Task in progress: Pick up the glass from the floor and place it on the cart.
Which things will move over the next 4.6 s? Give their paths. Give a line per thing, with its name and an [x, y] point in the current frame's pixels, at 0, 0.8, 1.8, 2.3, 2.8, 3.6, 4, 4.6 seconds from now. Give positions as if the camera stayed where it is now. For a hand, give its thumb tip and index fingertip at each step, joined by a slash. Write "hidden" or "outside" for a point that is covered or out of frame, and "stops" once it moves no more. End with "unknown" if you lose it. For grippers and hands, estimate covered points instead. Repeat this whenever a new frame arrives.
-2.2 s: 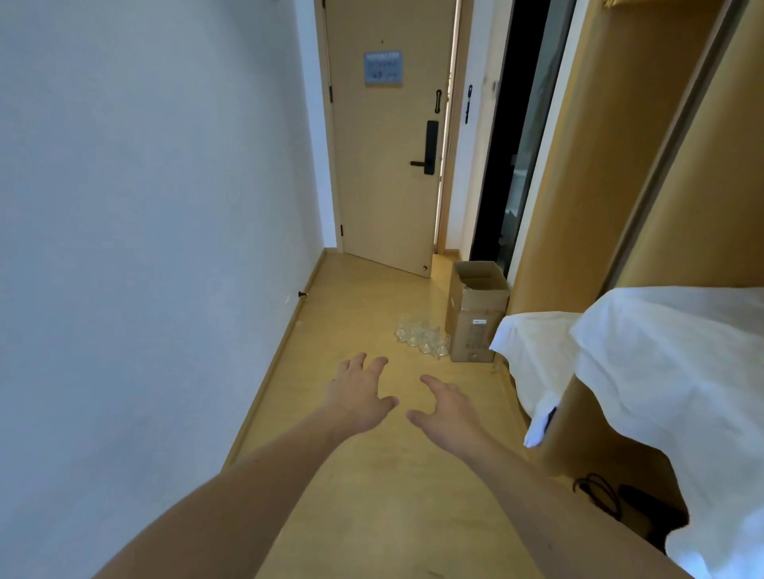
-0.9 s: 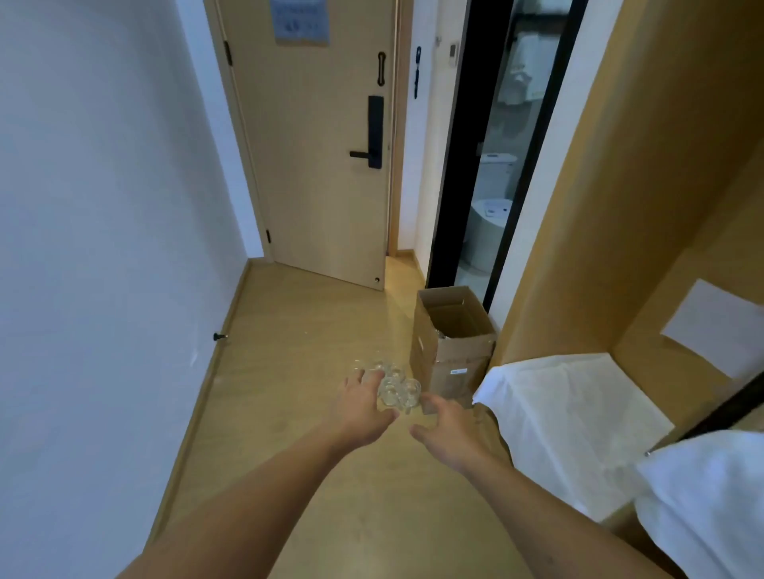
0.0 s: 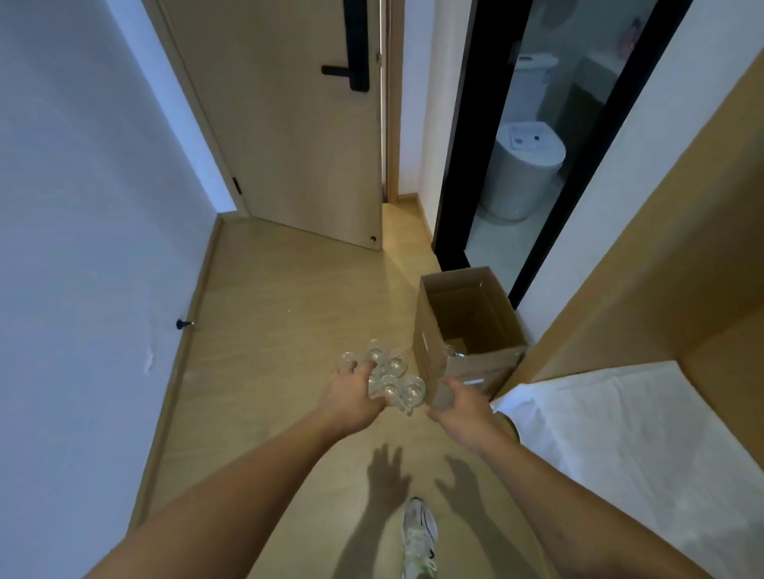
clear glass mug: [392, 392] [392, 392] [390, 391] [389, 389] [390, 395] [260, 302] outside hidden
clear glass mug: [413, 390] [413, 390] [418, 391] [417, 398] [422, 398] [331, 287] [65, 429] hidden
left hand: [388, 396]/[371, 360] [396, 387]/[385, 383] [405, 404]/[401, 402] [407, 407]/[404, 404] [396, 406]/[393, 409] [262, 305]/[273, 324] outside unknown
right hand: [423, 407]/[432, 382] [413, 404]/[425, 399] [406, 412]/[405, 408] [407, 414]/[408, 413] [413, 410]/[417, 413] [336, 291]/[346, 311] [61, 461]/[98, 494] unknown

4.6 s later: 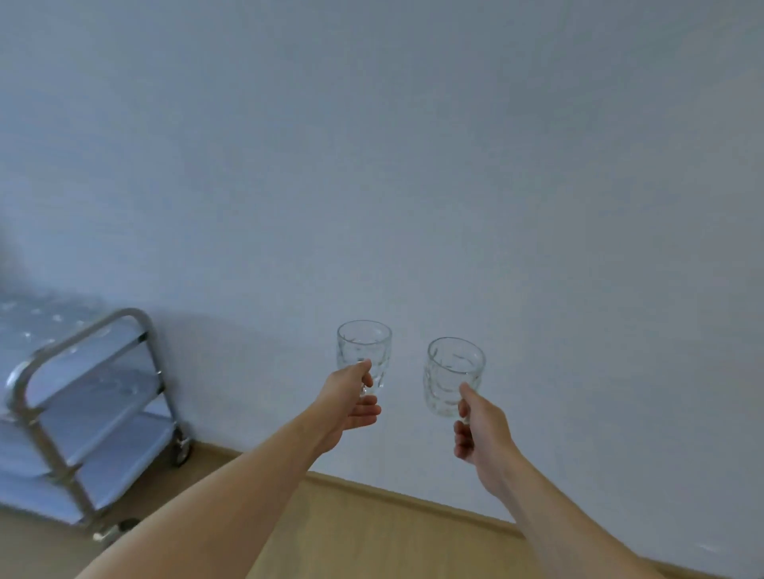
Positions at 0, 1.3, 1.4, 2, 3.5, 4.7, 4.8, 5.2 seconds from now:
clear glass mug: [364, 353] outside outside outside outside outside stops
clear glass mug: [454, 376] [22, 336] outside outside outside outside stops
left hand: [367, 366]/[370, 386] outside outside outside outside outside outside outside
right hand: [460, 390]/[463, 414] [43, 344]/[56, 357] [15, 346]/[27, 360] outside outside outside outside outside

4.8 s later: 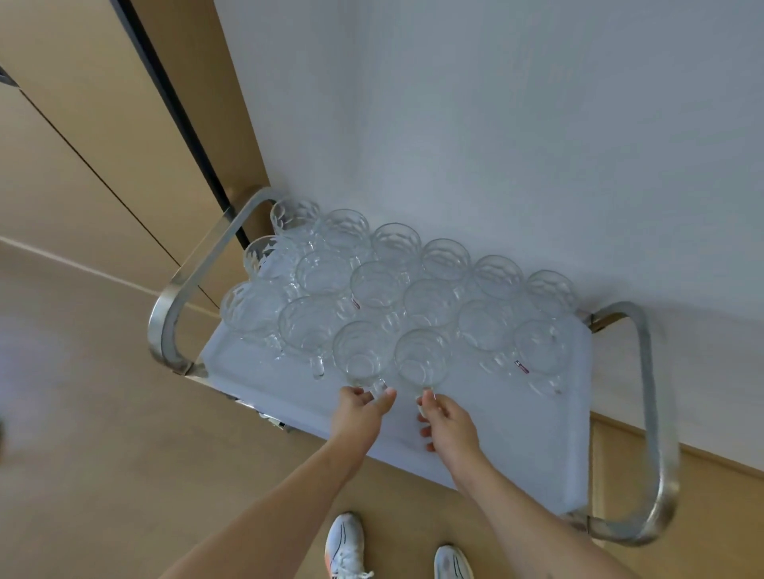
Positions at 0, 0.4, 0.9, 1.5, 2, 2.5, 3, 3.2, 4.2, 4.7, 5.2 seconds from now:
left hand: [392, 387]/[369, 393] [394, 403]/[363, 394] [568, 465]/[532, 406] outside outside outside outside unknown
right hand: [427, 391]/[415, 408] [452, 414]/[454, 413] [616, 511]/[619, 469] outside outside outside unknown

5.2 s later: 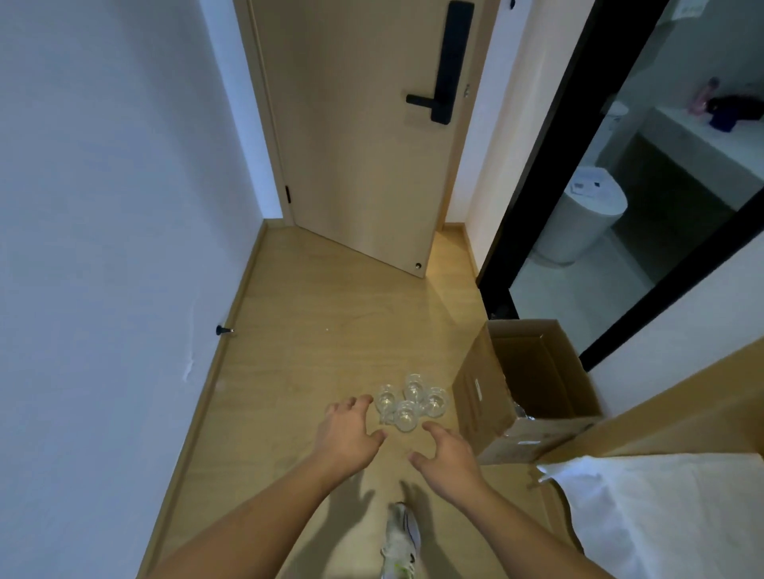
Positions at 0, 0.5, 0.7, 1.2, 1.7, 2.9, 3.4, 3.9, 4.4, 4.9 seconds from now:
clear glass mug: [387, 401] [387, 401] [387, 401] [387, 401] [387, 401] [377, 424] [385, 381] [379, 227] [303, 111] [86, 79]
clear glass mug: [406, 415] [406, 415] [406, 415] [406, 415] [406, 415] [401, 436] [420, 391] [411, 228] [371, 115] [234, 69]
left hand: [385, 427]/[367, 395] [398, 352]/[384, 336] [399, 355]/[387, 342] [380, 370]/[371, 368] [379, 407]/[374, 408] [379, 421]/[378, 429] [389, 369]/[386, 377] [377, 210]/[376, 219] [312, 92]/[319, 110] [97, 58]/[126, 95]
right hand: [408, 450]/[422, 421] [417, 365]/[426, 354] [412, 365]/[424, 361] [383, 385]/[394, 391] [382, 412]/[385, 416] [396, 429]/[391, 432] [414, 382]/[409, 392] [405, 218]/[403, 230] [374, 108]/[377, 128] [228, 70]/[251, 104]

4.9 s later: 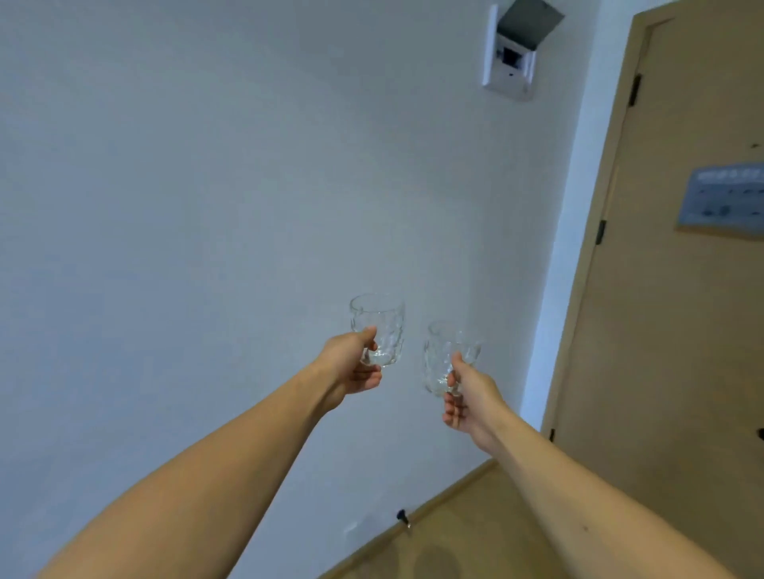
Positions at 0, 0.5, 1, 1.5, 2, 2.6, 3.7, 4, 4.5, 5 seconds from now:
clear glass mug: [377, 330] outside hidden hidden hidden hidden hidden hidden hidden hidden
clear glass mug: [451, 358] [28, 413] hidden hidden hidden hidden hidden hidden hidden hidden
left hand: [373, 331]/[373, 352] outside unknown
right hand: [452, 354]/[452, 383] [70, 399]/[62, 444] outside unknown

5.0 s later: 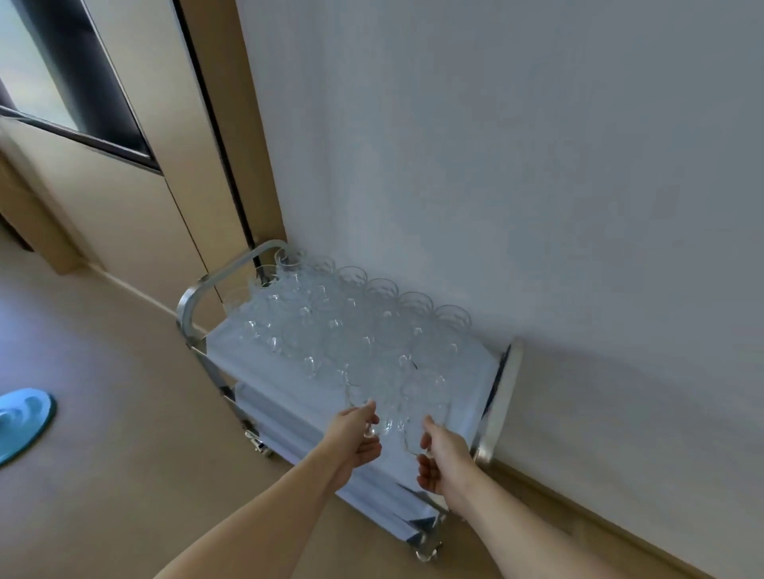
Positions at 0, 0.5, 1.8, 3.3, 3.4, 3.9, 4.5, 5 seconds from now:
clear glass mug: [374, 402] [363, 381] [377, 369] hidden hidden hidden hidden hidden
clear glass mug: [426, 418] [409, 407] [415, 390] hidden hidden hidden hidden hidden
left hand: [372, 404]/[374, 424] [370, 408]/[373, 422] [388, 397]/[376, 389] unknown
right hand: [426, 419]/[422, 447] [413, 436]/[405, 453] [427, 408]/[441, 410] unknown

